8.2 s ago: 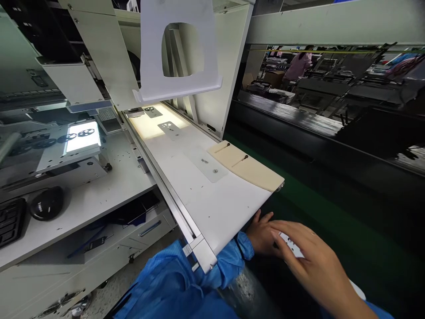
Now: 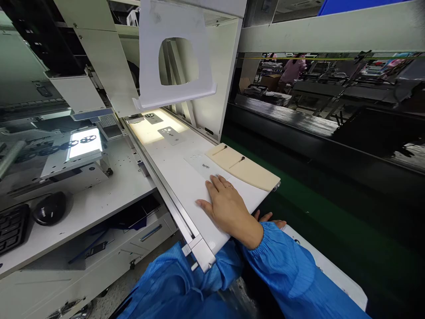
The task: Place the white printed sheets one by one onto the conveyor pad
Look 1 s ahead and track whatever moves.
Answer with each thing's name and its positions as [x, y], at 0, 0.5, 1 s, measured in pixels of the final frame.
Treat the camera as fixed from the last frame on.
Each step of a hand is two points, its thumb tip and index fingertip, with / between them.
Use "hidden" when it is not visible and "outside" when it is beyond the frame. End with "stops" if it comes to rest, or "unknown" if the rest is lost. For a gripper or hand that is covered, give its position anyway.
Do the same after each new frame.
right hand: [198, 200]/[207, 181] [225, 219]/[223, 202] [317, 275]/[312, 256]

